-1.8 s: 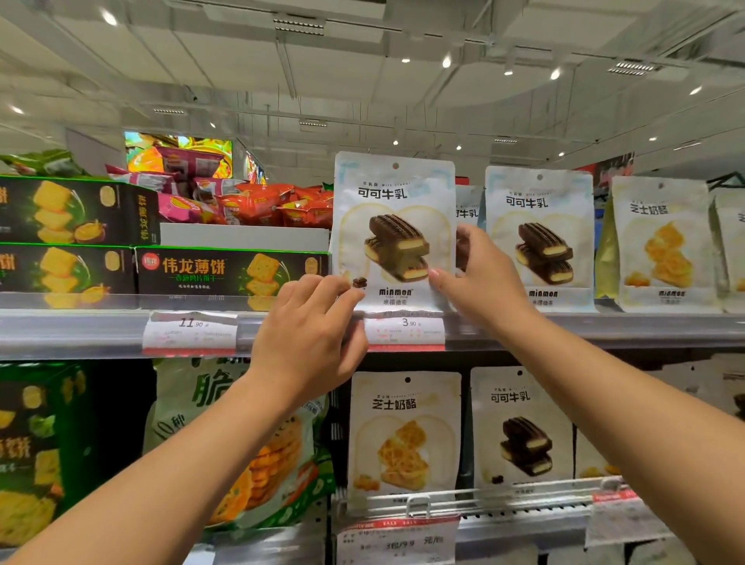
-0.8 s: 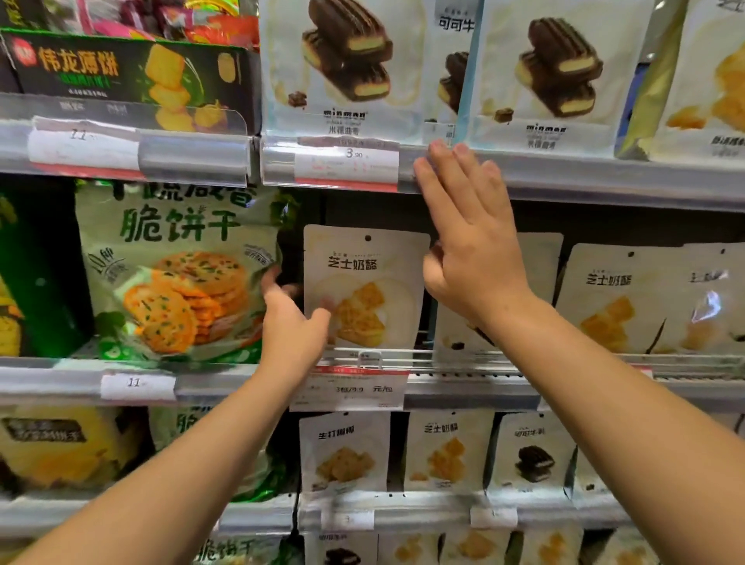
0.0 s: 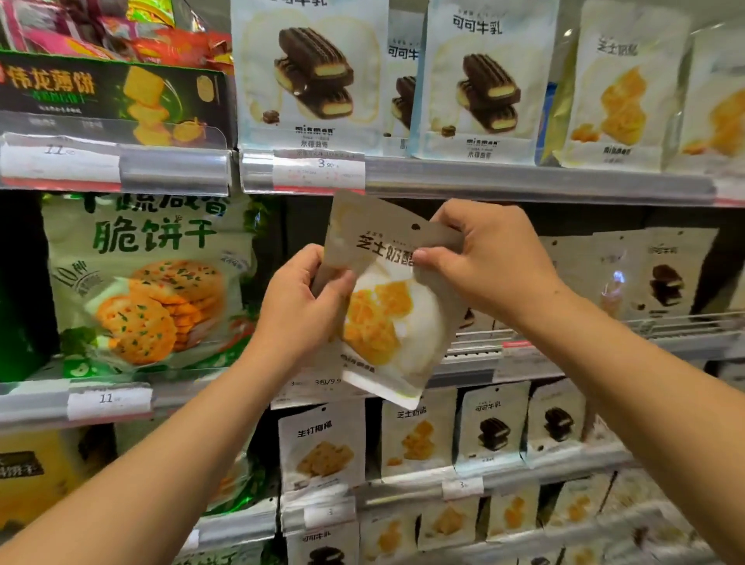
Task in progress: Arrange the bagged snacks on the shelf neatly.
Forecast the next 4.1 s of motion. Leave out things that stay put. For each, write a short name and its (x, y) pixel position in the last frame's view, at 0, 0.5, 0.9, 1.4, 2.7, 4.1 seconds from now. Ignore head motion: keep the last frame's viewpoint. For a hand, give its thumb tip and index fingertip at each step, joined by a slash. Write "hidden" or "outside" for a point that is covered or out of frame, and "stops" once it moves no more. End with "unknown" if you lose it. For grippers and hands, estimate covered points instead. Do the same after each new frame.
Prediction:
large cheese cookie bag: (390, 301) (623, 406) outside outside outside (680, 282)
large chocolate cookie bag: (668, 276) (668, 276) (668, 276) (670, 277) (657, 346) (644, 380)
left hand: (351, 276)/(351, 268) (601, 433)/(592, 363) outside (716, 258)/(710, 239) (717, 284)/(693, 273) (659, 316)/(656, 316)
right hand: (410, 249)/(424, 241) (660, 366)/(685, 370) outside outside outside (675, 245)/(673, 239)

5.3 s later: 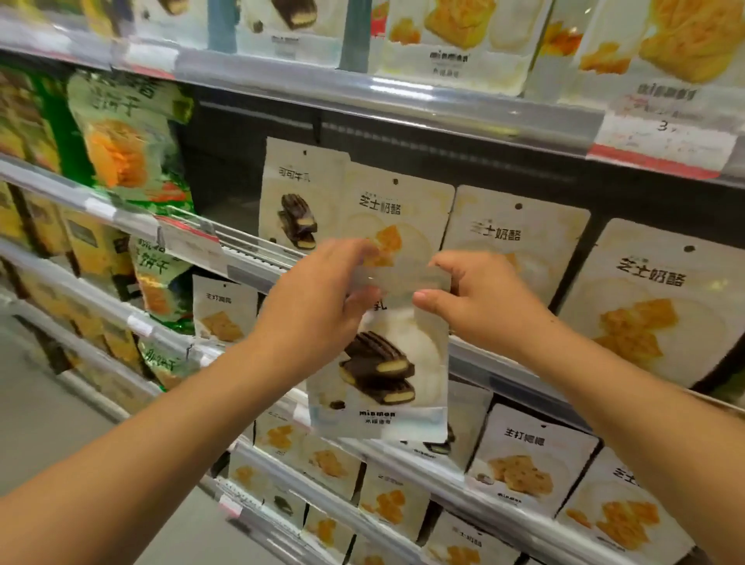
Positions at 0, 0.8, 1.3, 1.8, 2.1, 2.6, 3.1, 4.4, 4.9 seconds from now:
large chocolate cookie bag: (380, 361) (191, 144) (234, 180) (230, 183) stops
small coconut cookie bag: (223, 315) (223, 315) (223, 315) (223, 315) (223, 315) (223, 315) (233, 323) (315, 486) outside
left hand: (378, 290)/(373, 248) (175, 173)/(160, 161) (209, 196)/(204, 187) (203, 199)/(206, 188) (184, 227)/(197, 213) (174, 298)/(187, 278) (202, 303)/(206, 288) (298, 416)/(291, 420) outside
right hand: (408, 293)/(418, 296) (208, 107)/(214, 105) (250, 146)/(259, 136) (235, 160)/(239, 123) (207, 229)/(227, 214) (216, 261)/(242, 226) (219, 261)/(241, 226) (315, 493)/(328, 474) outside

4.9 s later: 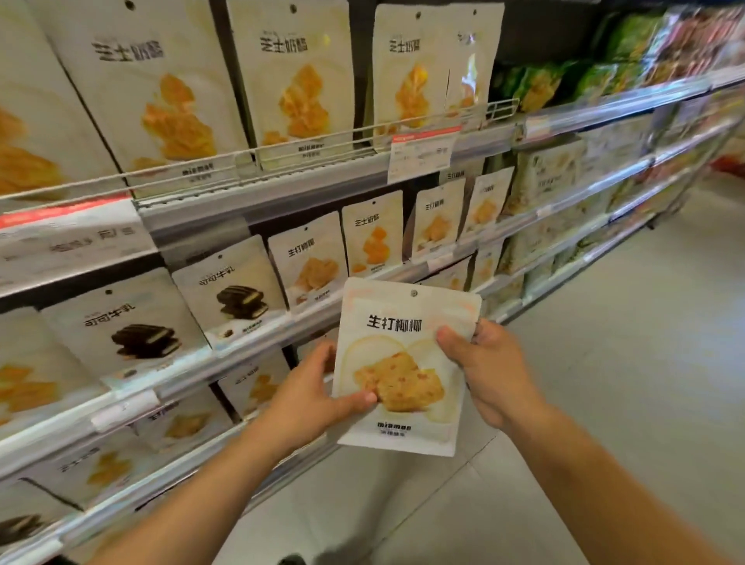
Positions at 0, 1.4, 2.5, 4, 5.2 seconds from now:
small coconut cookie bag: (403, 368) (479, 236) (425, 275) (378, 244) (376, 247)
small cheese cookie bag: (375, 239) (383, 234) (357, 331) (363, 314) (285, 429)
left hand: (381, 399)/(356, 348) (383, 220)/(364, 200) (328, 302)/(332, 315) (337, 288)/(338, 302) (253, 472)/(156, 512)
right hand: (436, 334)/(427, 321) (486, 222)/(491, 213) (432, 250)/(434, 245) (387, 217)/(385, 207) (272, 385)/(275, 388)

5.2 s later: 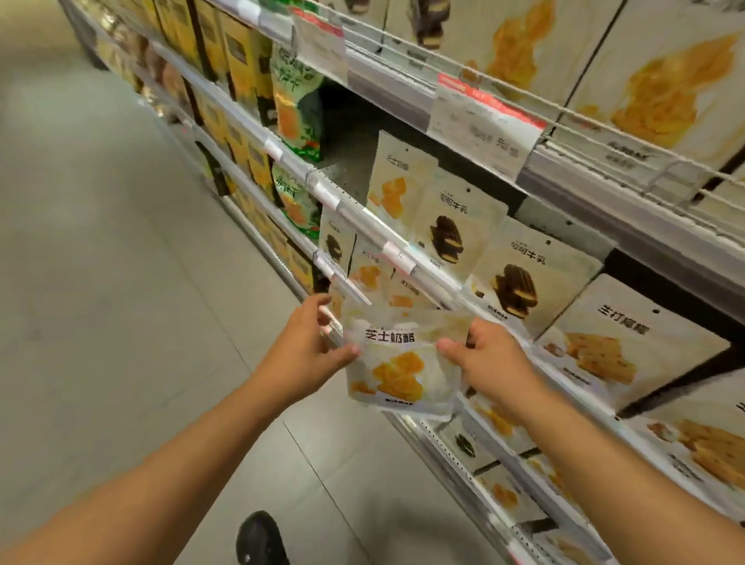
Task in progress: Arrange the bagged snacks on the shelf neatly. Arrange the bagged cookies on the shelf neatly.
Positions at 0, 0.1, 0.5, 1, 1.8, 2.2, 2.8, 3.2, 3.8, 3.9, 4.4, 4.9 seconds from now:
small cheese cookie bag: (402, 365) (357, 343) (315, 266) (327, 155) (348, 155) (348, 150) hidden hidden hidden hidden hidden hidden
left hand: (363, 346)/(331, 291) (330, 338)/(306, 294) (293, 272)/(283, 251) (313, 167)/(308, 154) (334, 164)/(342, 154) (317, 163)/(313, 156) (428, 346)/(421, 350) (547, 455)/(540, 465) outside unknown
right hand: (437, 339)/(432, 339) (395, 326)/(387, 317) (347, 263)/(343, 257) (348, 150)/(346, 144) (349, 170)/(358, 160) (359, 193)/(373, 184) (414, 559)/(429, 554) outside unknown

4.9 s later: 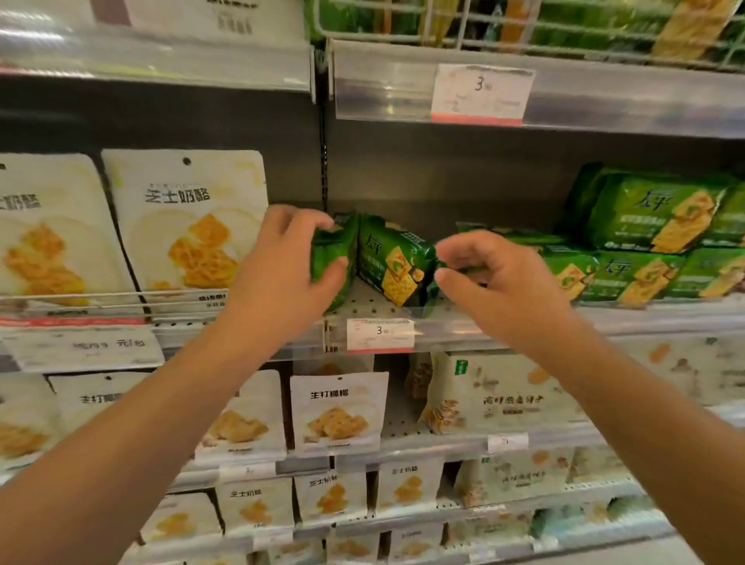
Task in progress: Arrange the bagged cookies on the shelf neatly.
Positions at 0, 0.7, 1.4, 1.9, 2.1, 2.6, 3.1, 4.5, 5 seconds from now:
green cracker pack: (396, 264) (407, 261) (419, 284) stops
green cracker pack: (333, 259) (328, 250) (388, 244) (412, 237) (399, 239) (382, 221) (405, 247) stops
green cracker pack: hidden outside outside outside outside outside outside outside (340, 13)
left hand: (347, 259)/(332, 220) (325, 237)/(317, 212) (385, 219)/(393, 215) (422, 218)/(407, 216) (368, 233)/(384, 226) (343, 184)/(361, 179) (409, 215)/(405, 218) (445, 84)/outside outside
right hand: (435, 272)/(429, 249) (427, 255)/(410, 214) (453, 276)/(428, 242) (509, 287)/(479, 221) (460, 217)/(443, 206) (413, 219)/(403, 182) (452, 221)/(450, 218) (539, 39)/outside outside

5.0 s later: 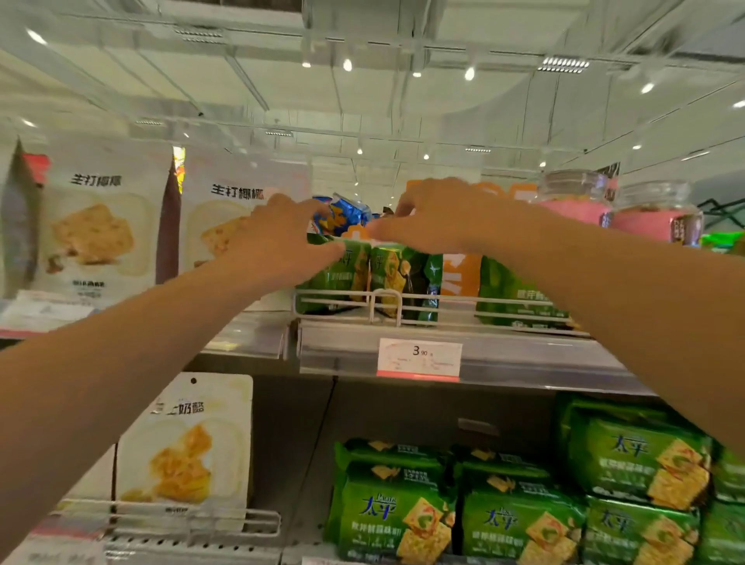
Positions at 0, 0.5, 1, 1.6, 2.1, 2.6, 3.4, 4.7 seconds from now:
green cracker pack: (402, 280) (425, 280) (429, 283) (430, 285) (432, 286) (418, 276) stops
green cracker pack: (334, 277) (328, 279) (345, 278) (363, 283) hidden hidden hidden hidden
clear jar with pink label: (573, 200) (573, 200) (573, 200) (573, 200) (573, 200) (573, 200) (573, 200) (582, 217)
left hand: (344, 244)/(328, 214) (338, 252)/(329, 238) (357, 256)/(370, 246) (445, 266)/(436, 252) (451, 278)/(450, 260) (500, 329)/(500, 279) (559, 346)/(501, 306) (637, 216)/(562, 152)
right hand: (363, 228)/(401, 226) (444, 273)/(421, 238) (460, 278)/(435, 247) (460, 279)/(436, 245) (464, 275)/(439, 236) (539, 313)/(529, 271) (690, 343)/(679, 303) (672, 208)/(709, 157)

